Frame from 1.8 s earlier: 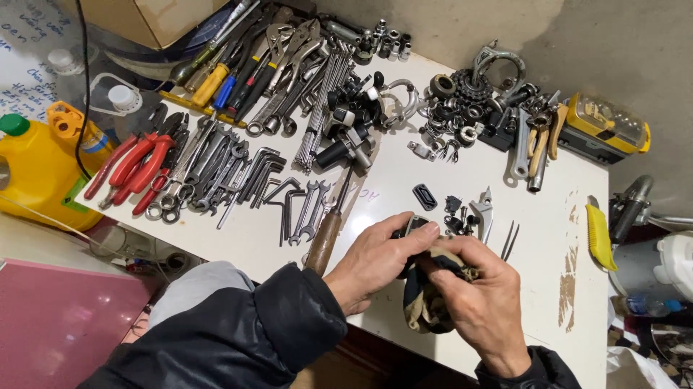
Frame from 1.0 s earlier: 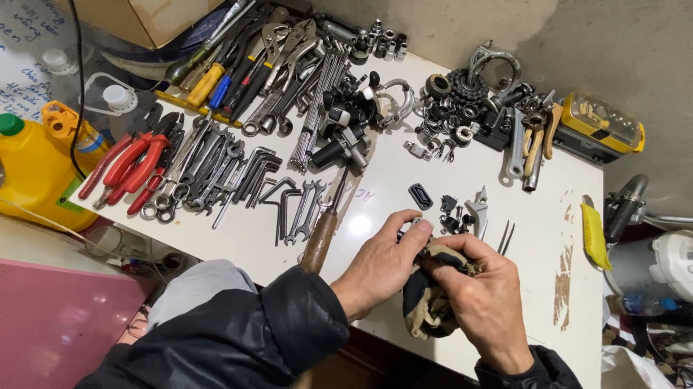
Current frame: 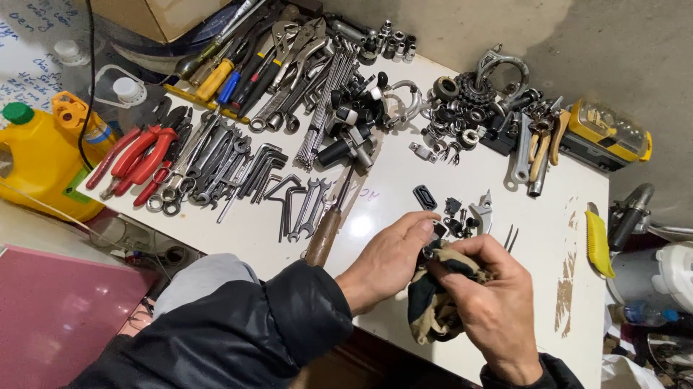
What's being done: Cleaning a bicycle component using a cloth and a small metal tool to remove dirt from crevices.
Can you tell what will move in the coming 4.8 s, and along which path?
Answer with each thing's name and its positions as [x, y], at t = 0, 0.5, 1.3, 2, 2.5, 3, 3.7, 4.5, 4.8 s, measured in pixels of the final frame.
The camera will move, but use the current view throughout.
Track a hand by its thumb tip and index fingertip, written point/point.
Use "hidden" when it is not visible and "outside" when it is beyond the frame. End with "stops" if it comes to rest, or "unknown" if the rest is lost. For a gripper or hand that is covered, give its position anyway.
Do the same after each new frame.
black metal brake lever housing: [431, 244] [432, 242] [427, 248] [423, 245] [426, 248] [420, 260] [413, 230] [399, 231] [393, 226]
black and tan camouflage cloth: [437, 296] [436, 290] [434, 291] [435, 279] [434, 291] [437, 288] [416, 278] [403, 270] [400, 269]
left hand: [426, 221]/[440, 217] [426, 214]/[442, 214] [426, 221]/[440, 219] [421, 216]/[442, 219] [428, 214]/[435, 210] [442, 213]/[445, 223] [421, 252]/[418, 220] [418, 263]/[407, 228] [403, 244]/[401, 217]
right hand: [435, 267]/[444, 263] [437, 268]/[447, 236] [436, 268]/[439, 261] [441, 253]/[450, 245] [436, 271]/[432, 260] [440, 260]/[442, 250] [431, 281]/[433, 246] [498, 253]/[508, 264] [498, 246]/[507, 244]

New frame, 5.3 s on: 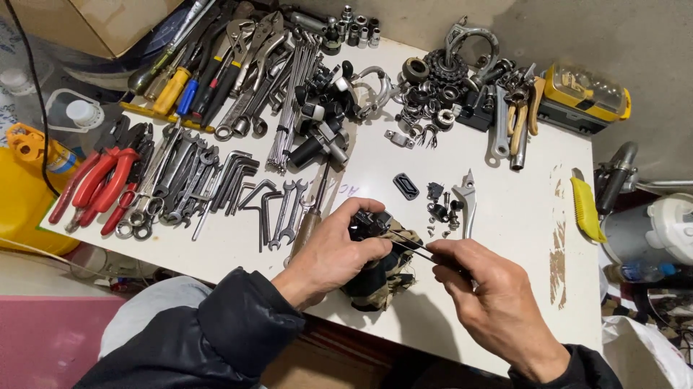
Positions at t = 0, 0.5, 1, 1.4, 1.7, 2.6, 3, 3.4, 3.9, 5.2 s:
black metal brake lever housing: [369, 226] [371, 230] [372, 240] [376, 240] [373, 242] [378, 244] [374, 240] [373, 235] [375, 233] [375, 241]
black and tan camouflage cloth: [382, 271] [383, 272] [386, 266] [389, 266] [391, 261] [395, 259] [389, 263] [388, 259] [392, 255] [390, 265]
dark metal tweezers: [424, 253] [420, 253] [407, 255] [411, 256] [414, 246] [434, 244] [416, 254] [423, 253] [432, 243] [416, 255]
left hand: [387, 246]/[384, 214] [400, 256]/[387, 219] [375, 204]/[385, 217] [381, 212]/[392, 216] [380, 206]/[404, 222] [383, 210]/[394, 226] [378, 203]/[394, 217] [374, 197]/[398, 209] [377, 197]/[399, 210] [381, 207]/[398, 211]
right hand: [438, 271]/[428, 249] [429, 265]/[423, 251] [417, 273]/[413, 258] [421, 269]/[415, 256] [424, 263]/[420, 250] [435, 256]/[428, 239] [424, 266]/[417, 258] [425, 264]/[422, 253] [432, 253]/[430, 240] [419, 264]/[415, 258]

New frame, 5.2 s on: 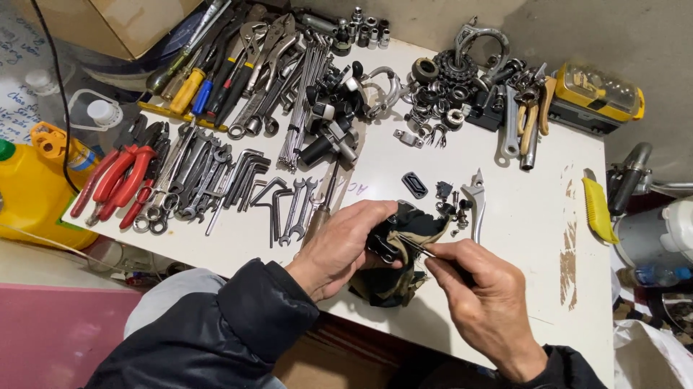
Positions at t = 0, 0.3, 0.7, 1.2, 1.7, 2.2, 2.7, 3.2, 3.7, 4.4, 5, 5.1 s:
black metal brake lever housing: [384, 239] [392, 233] [388, 240] [390, 237] [391, 229] [391, 235] [400, 232] [394, 237] [394, 239] [392, 236] [402, 230] [404, 231]
black and tan camouflage cloth: [400, 263] [405, 264] [404, 259] [404, 265] [404, 267] [406, 266] [408, 269] [414, 261] [414, 263] [407, 269] [420, 255] [423, 253]
dark metal tweezers: [426, 252] [447, 253] [431, 249] [439, 258] [440, 256] [426, 256] [448, 257] [432, 265] [437, 266] [458, 253] [455, 253] [464, 250]
left hand: [391, 205]/[408, 210] [396, 202]/[407, 221] [389, 202]/[409, 209] [395, 211]/[408, 227] [393, 207]/[411, 218] [392, 212]/[409, 212] [397, 213]/[410, 224] [400, 226]/[404, 225] [401, 228]/[409, 211] [393, 213]/[403, 225] [415, 262]/[414, 201] [415, 267]/[411, 199]
right hand: [428, 262]/[424, 255] [452, 265]/[445, 256] [432, 259]/[428, 249] [446, 269]/[439, 266] [447, 267]/[439, 259] [432, 268]/[426, 256] [454, 268]/[446, 255] [438, 277]/[436, 269] [442, 277]/[438, 270] [464, 268]/[459, 256] [462, 268]/[456, 256] [468, 265]/[461, 249]

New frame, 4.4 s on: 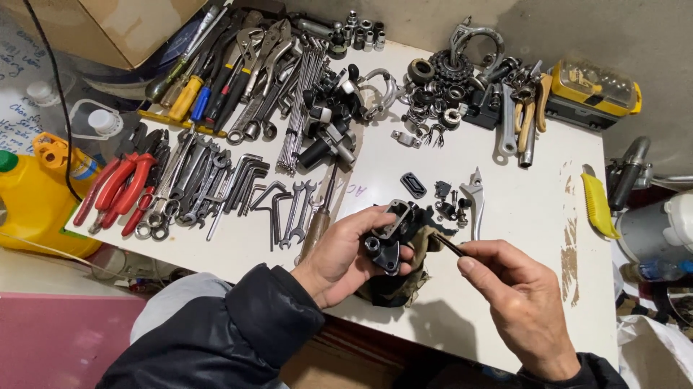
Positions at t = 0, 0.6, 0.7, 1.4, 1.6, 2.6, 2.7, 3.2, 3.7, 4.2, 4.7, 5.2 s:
black metal brake lever housing: [390, 236] [399, 229] [401, 230] [398, 243] [395, 240] [392, 245] [392, 246] [392, 248] [389, 249] stops
black and tan camouflage cloth: [406, 268] [418, 254] [421, 251] [421, 253] [409, 262] [404, 269] stops
dark metal tweezers: [456, 251] [453, 251] [462, 247] [443, 250] [447, 250] [435, 250] [432, 251] [433, 252] [423, 267] [446, 260] [424, 267] [422, 260]
left hand: [390, 212]/[401, 224] [412, 261]/[410, 201] [413, 265]/[408, 198] [423, 262]/[419, 220] [413, 238]/[405, 212] [405, 225]/[401, 216] stops
right hand: [462, 266]/[458, 254] [461, 266]/[454, 253] [466, 262]/[459, 247] [449, 262]/[441, 248] [456, 266]/[449, 253] [448, 263]/[440, 247] [445, 265]/[439, 252] [446, 264]/[436, 246] [427, 279]/[419, 259] [448, 270]/[441, 248] [435, 276]/[427, 270] [436, 270]/[429, 269]

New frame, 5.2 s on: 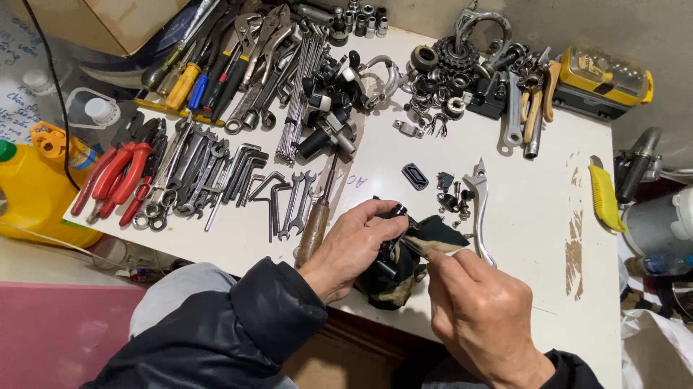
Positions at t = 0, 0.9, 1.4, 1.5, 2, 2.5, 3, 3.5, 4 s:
dark metal tweezers: [421, 252] [415, 260] [424, 261] [420, 262] [428, 249] [427, 251] [433, 250] [431, 247] [420, 268]
left hand: [404, 219]/[401, 207] [404, 219]/[402, 209] [406, 221]/[406, 209] [404, 219]/[405, 208] [406, 218]/[413, 219] [405, 217]/[409, 216] [402, 219]/[408, 212] [401, 214]/[409, 210] [400, 221]/[412, 226]
right hand: [436, 262]/[429, 261] [430, 275]/[419, 264] [435, 272]/[429, 267] [431, 278]/[426, 267] [443, 259]/[437, 255] [443, 261]/[438, 258] [445, 260]/[441, 255] [442, 260]/[439, 253] [429, 282]/[425, 273]

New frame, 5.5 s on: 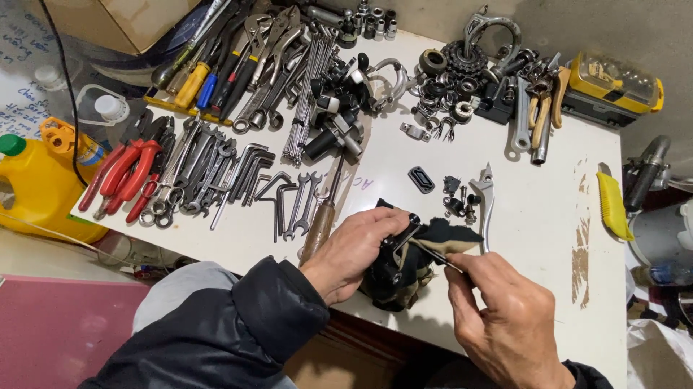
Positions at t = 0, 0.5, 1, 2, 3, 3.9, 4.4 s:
dark metal tweezers: [440, 258] [424, 266] [433, 261] [422, 263] [431, 255] [422, 266] [435, 253]
right hand: [454, 270]/[449, 262] [432, 280]/[429, 271] [437, 274]/[435, 260] [437, 273]/[433, 274] [451, 270]/[441, 279] [433, 283]/[428, 277] [455, 269]/[447, 279]

